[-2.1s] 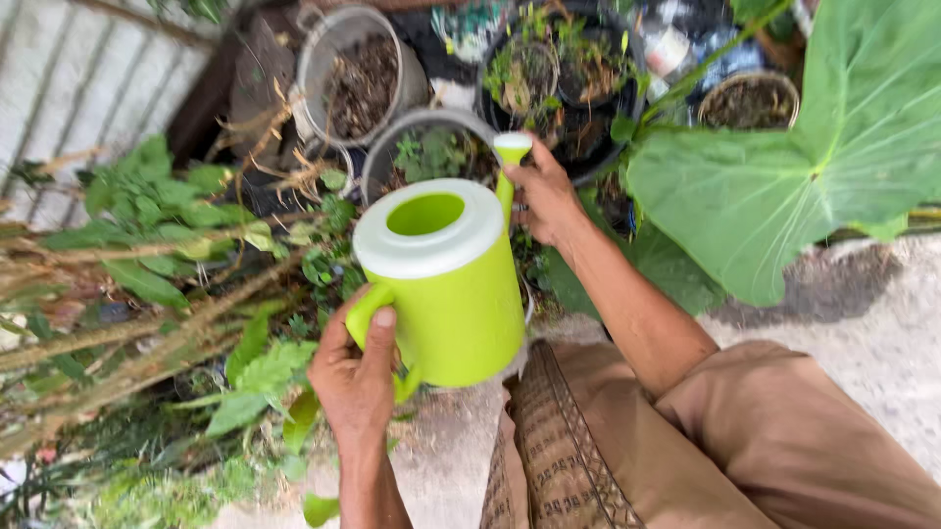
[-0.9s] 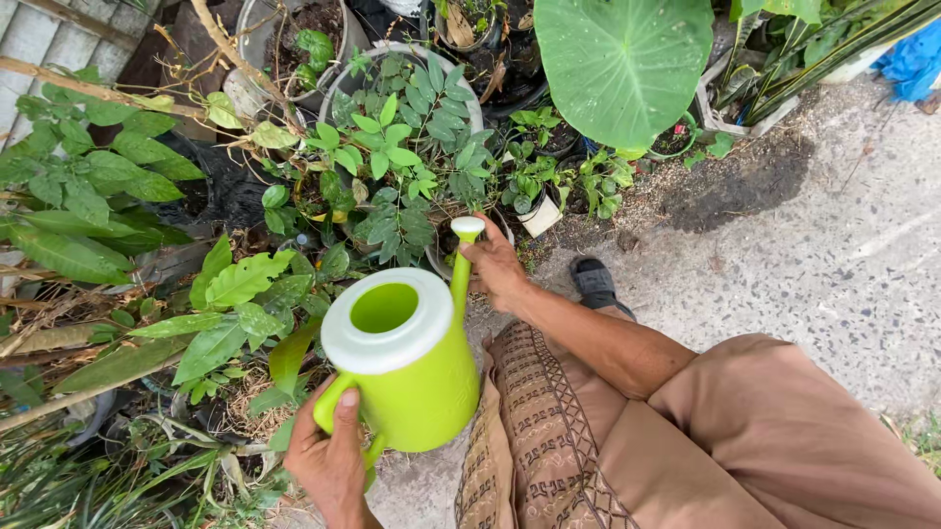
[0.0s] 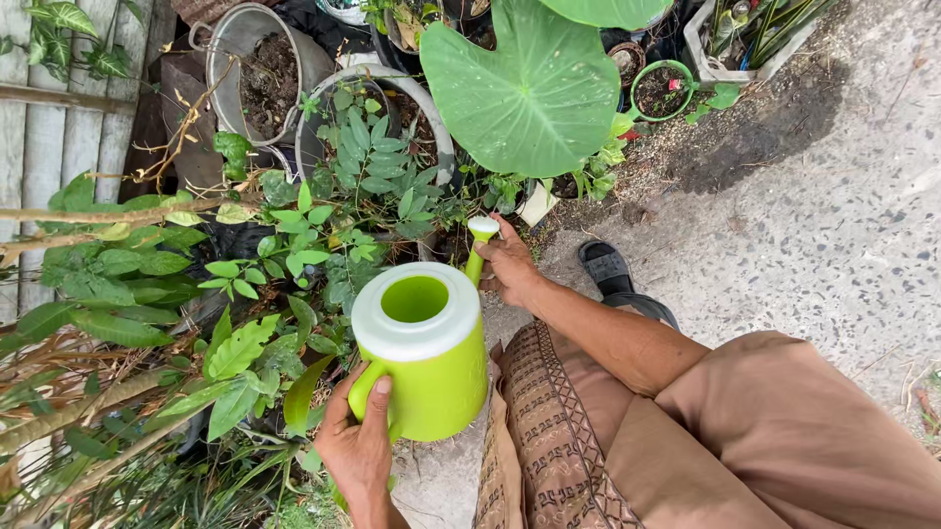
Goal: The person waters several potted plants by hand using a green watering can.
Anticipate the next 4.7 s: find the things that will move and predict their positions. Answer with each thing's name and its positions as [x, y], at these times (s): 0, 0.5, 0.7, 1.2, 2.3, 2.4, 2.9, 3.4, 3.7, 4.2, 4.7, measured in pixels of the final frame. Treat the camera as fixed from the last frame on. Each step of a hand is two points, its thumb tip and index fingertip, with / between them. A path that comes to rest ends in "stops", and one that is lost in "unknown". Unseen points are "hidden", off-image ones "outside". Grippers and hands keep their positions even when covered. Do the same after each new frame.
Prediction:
green watering can with white top: [421, 353] [416, 334] [413, 336] [408, 349] [413, 340] [411, 340] [403, 344] [407, 353] [411, 343] [415, 338] [405, 339]
left hand: [383, 383]/[363, 364] [370, 369]/[355, 351] [363, 372]/[348, 354] [355, 386]/[339, 367] [369, 364]/[351, 341] [366, 364]/[347, 342] [354, 377]/[334, 362] [355, 384]/[336, 368] [363, 372]/[347, 353] [376, 358]/[360, 338] [359, 365]/[341, 347]
right hand: [478, 247]/[493, 216] [485, 228]/[505, 193] [487, 228]/[507, 193] [480, 237]/[501, 201] [487, 246]/[507, 216] [487, 244]/[510, 215] [477, 235]/[497, 199] [478, 242]/[494, 207] [485, 240]/[500, 211] [492, 244]/[507, 215] [483, 237]/[502, 206]

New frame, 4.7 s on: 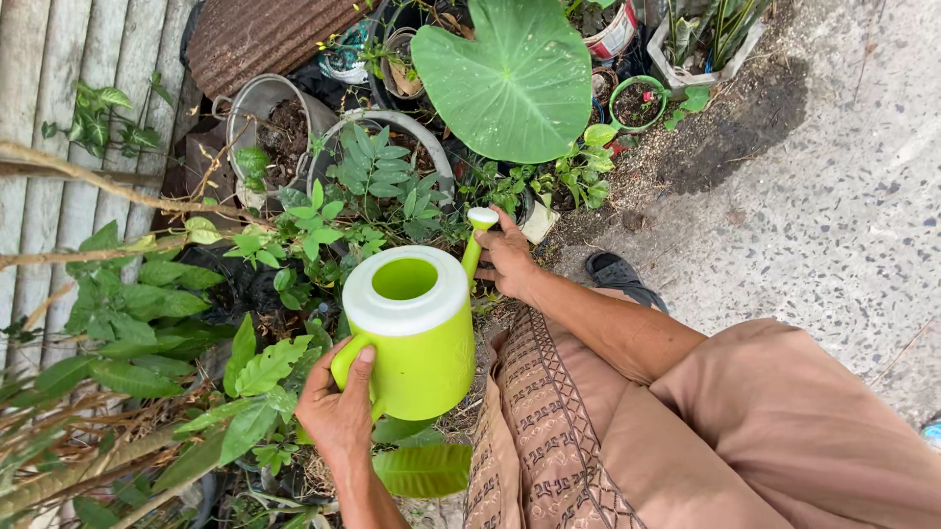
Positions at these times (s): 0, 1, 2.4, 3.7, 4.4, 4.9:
left hand: [365, 352]/[347, 339] [353, 367]/[336, 354] [349, 362]/[332, 352] [365, 338]/[346, 323] [349, 353]/[332, 345] [349, 370]/[333, 361]
right hand: [477, 235]/[492, 207] [462, 234]/[474, 205] [461, 224]/[475, 194] [478, 229]/[490, 205] [462, 218]/[476, 186] [458, 225]/[468, 193]

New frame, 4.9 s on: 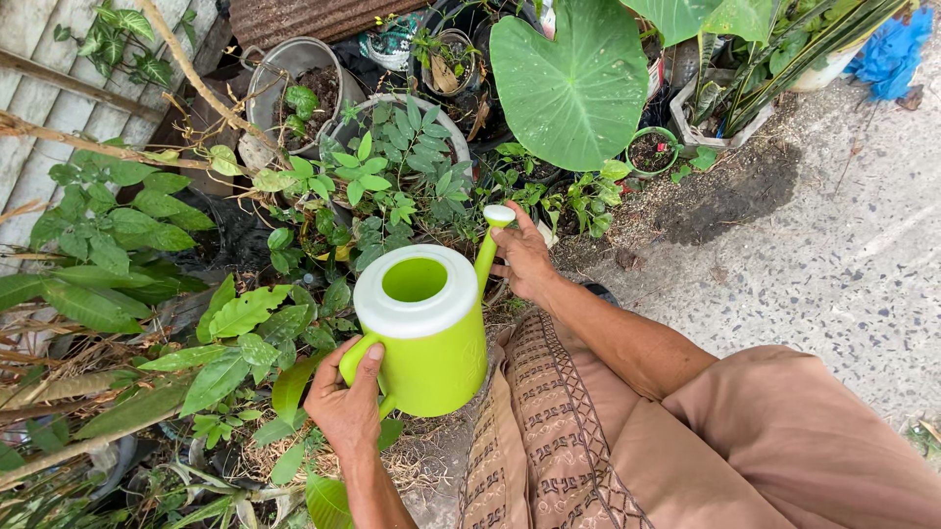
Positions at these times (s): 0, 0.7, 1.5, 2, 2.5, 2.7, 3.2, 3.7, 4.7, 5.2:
green watering can with white top: [421, 331] [425, 318] [422, 314] [414, 324] [420, 328] [426, 322] [433, 315] [420, 316] [414, 325] [427, 318]
left hand: [372, 350]/[355, 338] [387, 322]/[369, 305] [379, 318]/[361, 301] [363, 344]/[345, 331] [373, 345]/[351, 331] [384, 332]/[366, 316] [401, 315]/[384, 298] [376, 325]/[358, 310] [373, 332]/[355, 317] [398, 320]/[377, 301]

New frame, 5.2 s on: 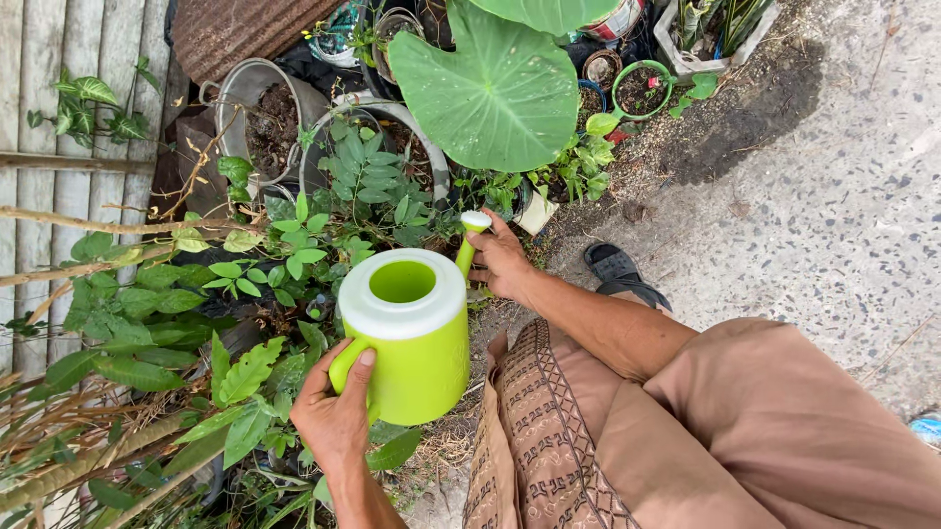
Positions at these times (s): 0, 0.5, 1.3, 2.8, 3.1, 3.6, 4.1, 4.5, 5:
green watering can with white top: [406, 336] [392, 339] [383, 354] [396, 337] stops
left hand: [365, 355]/[344, 339] [343, 368]/[324, 354] [328, 381]/[308, 370] [347, 364]/[332, 351] [348, 372]/[333, 361] [345, 363]/[333, 348] [350, 347]/[340, 332] [347, 349]/[339, 334] [348, 362]/[332, 352]
right hand: [470, 236]/[483, 210] [455, 228]/[469, 198] [438, 234]/[453, 205] [447, 211]/[461, 186] [444, 216]/[457, 190] [451, 215]/[460, 194] [455, 222]/[467, 203] [454, 218]/[464, 199] [443, 213]/[456, 189]

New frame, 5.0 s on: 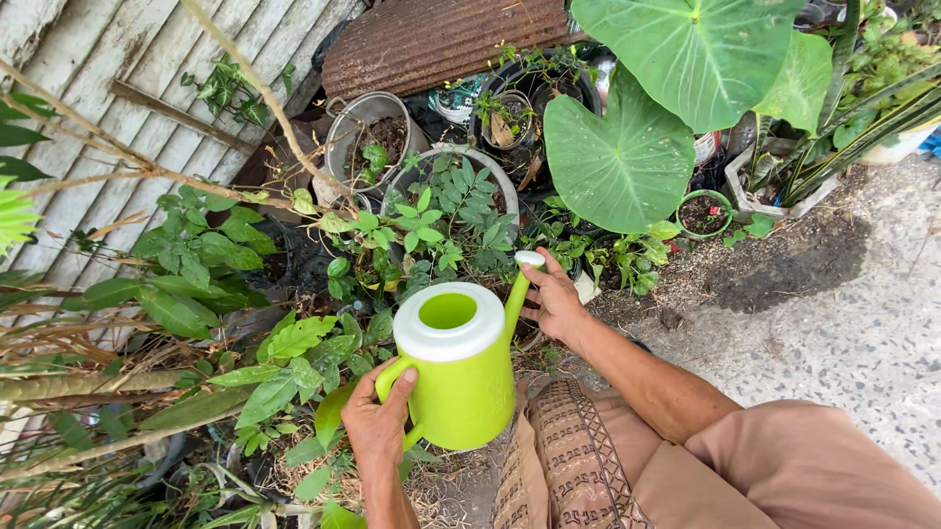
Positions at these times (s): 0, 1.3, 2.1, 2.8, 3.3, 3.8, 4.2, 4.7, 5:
green watering can with white top: [454, 366] [475, 363] [464, 366] [463, 366] [455, 355] [443, 349] [437, 356] [439, 354] [450, 344]
left hand: [410, 371]/[395, 358] [443, 355]/[432, 335] [421, 370]/[408, 356] [423, 365]/[410, 351] [426, 352]/[414, 333] [405, 351]/[389, 333] [391, 362]/[373, 347] [395, 355]/[379, 338] [417, 340]/[403, 323]

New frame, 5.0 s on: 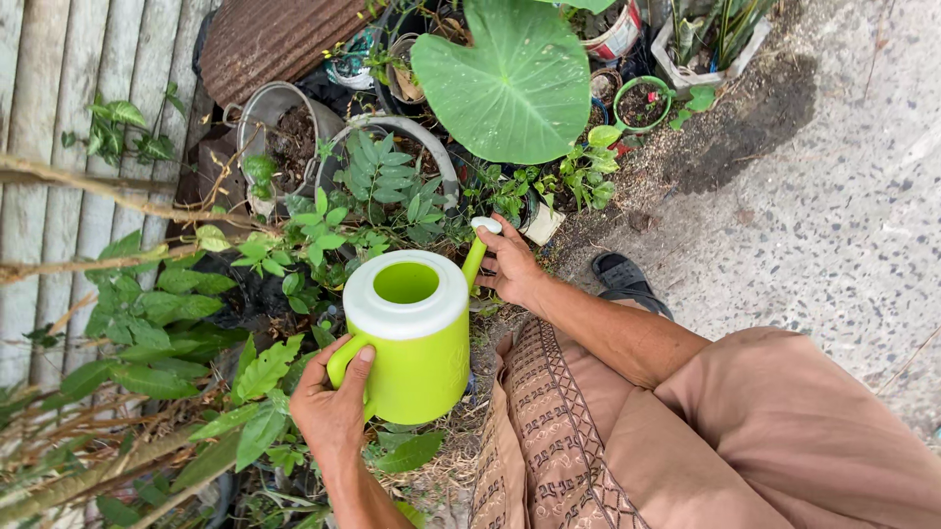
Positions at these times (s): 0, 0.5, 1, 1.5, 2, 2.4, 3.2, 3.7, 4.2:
green watering can with white top: [409, 336] [413, 331] [401, 341] [401, 380] [409, 386] [408, 381] [397, 422] [392, 453] [393, 430]
left hand: [365, 350]/[347, 336] [372, 344]/[353, 328] [352, 365]/[333, 353] [351, 408]/[334, 399] [360, 407]/[349, 397] [362, 404]/[352, 397] [362, 469]/[347, 460] [355, 505]/[343, 494] [344, 467]/[332, 458]
right hand: [482, 229]/[493, 214] [490, 230]/[503, 218] [472, 227]/[486, 207] [449, 258]/[462, 237] [444, 264]/[453, 249] [435, 260]/[442, 247] [424, 296]/[433, 267] [424, 325]/[431, 297] [423, 303]/[433, 284]

